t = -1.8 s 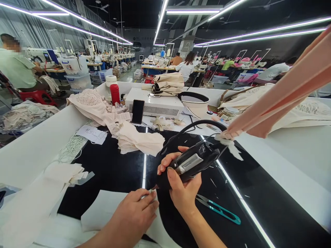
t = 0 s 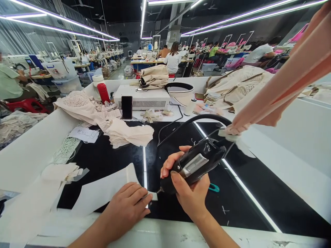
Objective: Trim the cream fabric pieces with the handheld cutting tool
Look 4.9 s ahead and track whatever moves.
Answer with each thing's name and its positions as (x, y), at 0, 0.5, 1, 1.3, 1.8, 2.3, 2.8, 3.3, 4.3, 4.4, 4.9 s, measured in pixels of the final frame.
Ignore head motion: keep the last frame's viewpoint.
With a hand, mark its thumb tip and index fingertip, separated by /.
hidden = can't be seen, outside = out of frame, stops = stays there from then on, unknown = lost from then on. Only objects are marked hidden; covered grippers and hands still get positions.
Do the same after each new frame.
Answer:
left hand: (151, 206)/(153, 197) (151, 206)/(152, 195) (151, 206)/(152, 196) (151, 207)/(152, 195) (150, 204)/(151, 193) (149, 204)/(151, 192) (149, 202)/(150, 190) (149, 204)/(151, 191) (139, 190)/(145, 183) (138, 188)/(144, 181) (136, 187)/(142, 188)
right hand: (171, 167)/(181, 151) (167, 167)/(180, 152) (165, 166)/(178, 151) (164, 166)/(177, 151) (171, 171)/(181, 154) (170, 168)/(180, 153) (169, 168)/(179, 153) (167, 163)/(179, 151) (168, 167)/(179, 154) stops

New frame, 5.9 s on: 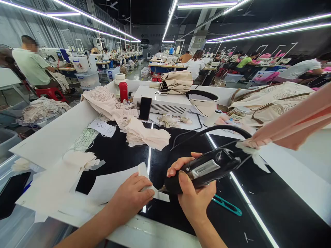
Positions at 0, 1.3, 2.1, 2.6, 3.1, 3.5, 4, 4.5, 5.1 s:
black handheld cutting tool: (203, 170) (206, 180) (217, 185) (218, 186) (215, 182) (211, 180) (212, 164) (199, 159) (188, 155)
cream fabric piece: (124, 185) (123, 184) (123, 183) (123, 184) (122, 183) (122, 183) (133, 187) (132, 195) (129, 192)
left hand: (149, 192)/(153, 195) (149, 192)/(153, 195) (153, 197)/(158, 194) (153, 200)/(161, 196) (153, 201)/(160, 194) (153, 200)/(161, 195) (137, 186)/(143, 188) (149, 192)/(157, 183) (144, 191)/(146, 183)
right hand: (177, 167)/(191, 157) (180, 175)/(192, 163) (189, 179)/(203, 166) (189, 179)/(204, 166) (187, 176)/(202, 165) (184, 174)/(201, 164) (185, 161)/(202, 153) (177, 159)/(189, 154) (168, 156)/(179, 150)

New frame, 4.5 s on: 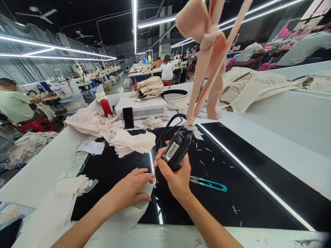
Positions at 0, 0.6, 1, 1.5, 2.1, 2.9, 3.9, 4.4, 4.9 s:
black handheld cutting tool: (174, 152) (165, 151) (166, 152) (166, 157) (166, 156) (176, 167) (160, 149) (156, 149) (160, 151)
left hand: (148, 198)/(153, 187) (144, 199)/(143, 190) (145, 199)/(145, 190) (145, 203)/(149, 188) (138, 194)/(139, 192) (140, 186)/(146, 183) (140, 188)/(144, 187) stops
right hand: (156, 157)/(166, 149) (149, 157)/(158, 148) (149, 158)/(157, 149) (148, 164)/(157, 154) (146, 166)/(158, 153) (156, 174)/(165, 156) (144, 154)/(153, 142) (140, 154)/(149, 143) (143, 157)/(152, 146)

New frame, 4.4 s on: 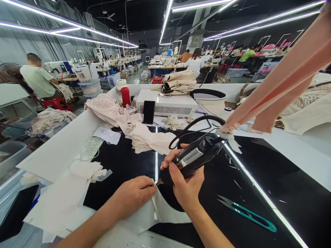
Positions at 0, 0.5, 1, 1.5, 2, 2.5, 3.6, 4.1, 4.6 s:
black handheld cutting tool: (191, 158) (197, 162) (206, 165) (200, 168) (198, 169) (203, 176) (232, 201) (220, 194) (210, 187)
cream fabric piece: (145, 214) (144, 214) (144, 213) (145, 214) (144, 215) (144, 215) (138, 205) stops
left hand: (153, 193)/(158, 191) (153, 193)/(156, 192) (154, 195)/(157, 193) (155, 204)/(160, 200) (153, 205)/(159, 203) (153, 205)/(158, 204) (164, 217)/(168, 219) (162, 219)/(170, 220) (159, 217)/(169, 219)
right hand: (167, 159)/(181, 148) (172, 163)/(185, 152) (180, 166)/(195, 155) (174, 168)/(189, 162) (173, 170)/(187, 161) (175, 176)/(192, 165) (200, 197)/(218, 182) (188, 191)/(206, 177) (180, 186)/(197, 173)

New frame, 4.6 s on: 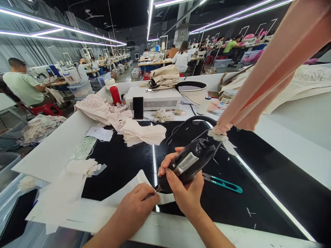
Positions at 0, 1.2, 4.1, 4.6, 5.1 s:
black handheld cutting tool: (188, 163) (232, 137) stops
cream fabric piece: (131, 192) (147, 146) (144, 133) stops
cream fabric piece: hidden hidden hidden (130, 187) (152, 177)
left hand: (152, 199)/(161, 199) (141, 126)/(143, 123) (135, 177)/(133, 172) (134, 175)/(133, 170) (155, 182)/(156, 173)
right hand: (163, 165)/(175, 153) (152, 147)/(149, 148) unknown

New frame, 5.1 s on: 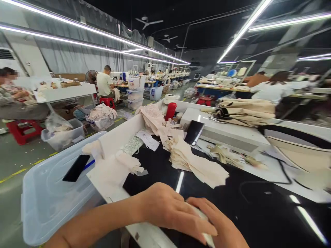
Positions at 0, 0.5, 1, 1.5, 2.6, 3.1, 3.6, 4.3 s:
cream fabric piece: (199, 224) (179, 213) (183, 214) (175, 217) (165, 208) stops
left hand: (204, 235)/(207, 223) outside/(192, 241) (190, 242)/(194, 238) (171, 223)/(168, 225) (197, 246)/outside outside outside outside

